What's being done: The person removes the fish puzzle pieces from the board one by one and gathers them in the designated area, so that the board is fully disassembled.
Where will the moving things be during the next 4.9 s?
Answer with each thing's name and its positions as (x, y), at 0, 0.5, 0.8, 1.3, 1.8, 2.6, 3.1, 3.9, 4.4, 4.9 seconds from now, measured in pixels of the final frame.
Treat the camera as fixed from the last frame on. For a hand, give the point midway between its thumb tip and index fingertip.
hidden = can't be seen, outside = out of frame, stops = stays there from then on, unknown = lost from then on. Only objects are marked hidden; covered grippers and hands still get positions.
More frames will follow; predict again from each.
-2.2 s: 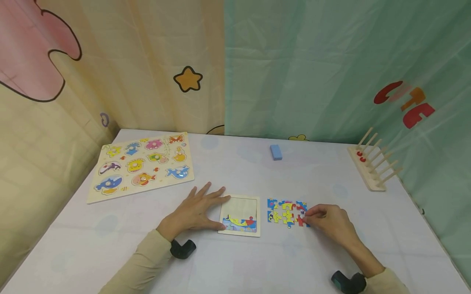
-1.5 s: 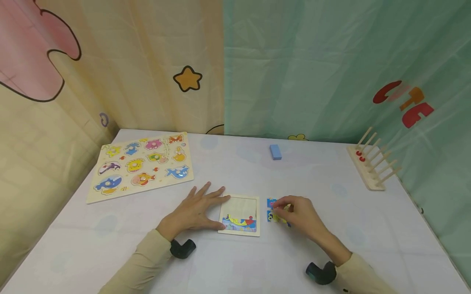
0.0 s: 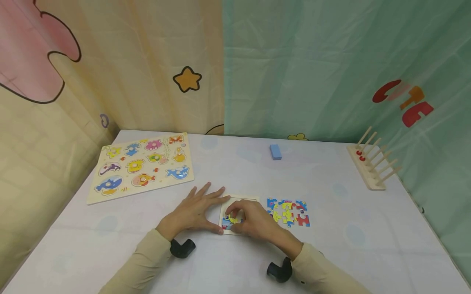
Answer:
blue and pink corner puzzle piece: (227, 223) (227, 225) (229, 222) (250, 228) (269, 233) (273, 234) stops
right hand: (227, 223) (226, 226) (228, 221) (250, 226) (270, 231) (275, 232) (275, 232) (275, 228) (247, 221) (241, 222)

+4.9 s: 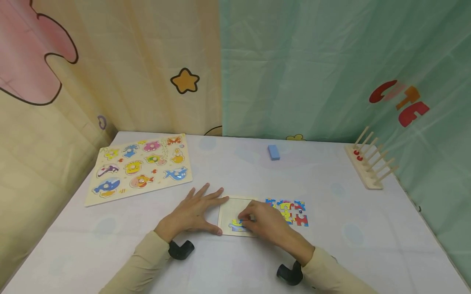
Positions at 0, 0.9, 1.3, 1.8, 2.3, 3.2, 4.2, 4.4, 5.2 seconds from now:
yellow and blue edge puzzle piece: (236, 225) (237, 226) (237, 225) (240, 225) (271, 230) (287, 234) hidden hidden hidden
right hand: (240, 222) (241, 228) (240, 228) (243, 225) (274, 229) (291, 234) (262, 222) (252, 221) (250, 221)

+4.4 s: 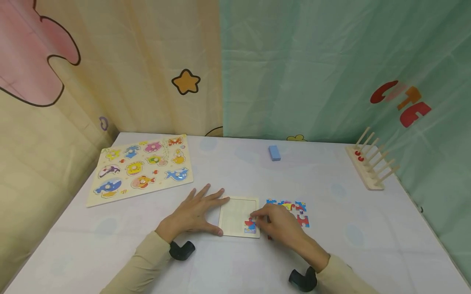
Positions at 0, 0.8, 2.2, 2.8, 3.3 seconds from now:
red and blue corner puzzle piece: (250, 225) (250, 226) (285, 231) (307, 236) (306, 236)
right hand: (253, 221) (250, 222) (283, 229) (306, 231) (309, 234)

